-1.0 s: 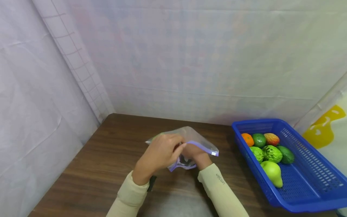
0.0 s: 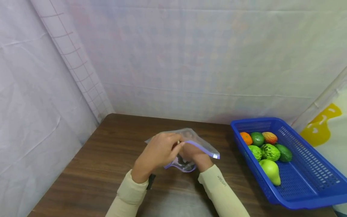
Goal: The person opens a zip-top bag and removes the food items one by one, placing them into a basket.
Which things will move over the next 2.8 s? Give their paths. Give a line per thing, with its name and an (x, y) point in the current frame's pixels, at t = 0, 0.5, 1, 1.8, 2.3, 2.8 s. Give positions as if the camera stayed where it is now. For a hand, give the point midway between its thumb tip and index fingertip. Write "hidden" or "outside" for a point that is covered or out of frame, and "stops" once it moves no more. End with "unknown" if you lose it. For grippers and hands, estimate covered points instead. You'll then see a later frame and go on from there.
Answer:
pale yellow oval melon: hidden (180, 152) (181, 151) (184, 154) (191, 157) (205, 147)
left hand: (181, 145) (181, 144) (181, 142) (177, 139) stops
right hand: (178, 148) (178, 152) (181, 155) (180, 153) (185, 158) (199, 151)

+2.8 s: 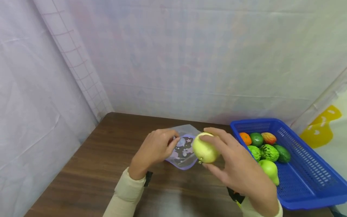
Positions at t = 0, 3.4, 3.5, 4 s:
pale yellow oval melon: (205, 148) (302, 186) stops

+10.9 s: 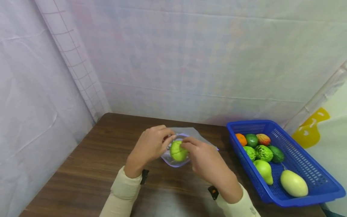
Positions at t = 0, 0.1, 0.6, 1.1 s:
clear zip-top bag with purple zipper: (186, 140) (186, 139) (181, 146) (185, 147)
light green ridged chayote: (179, 151) (181, 151) (202, 148) (257, 128)
right hand: (184, 149) (186, 150) (209, 147) (259, 128)

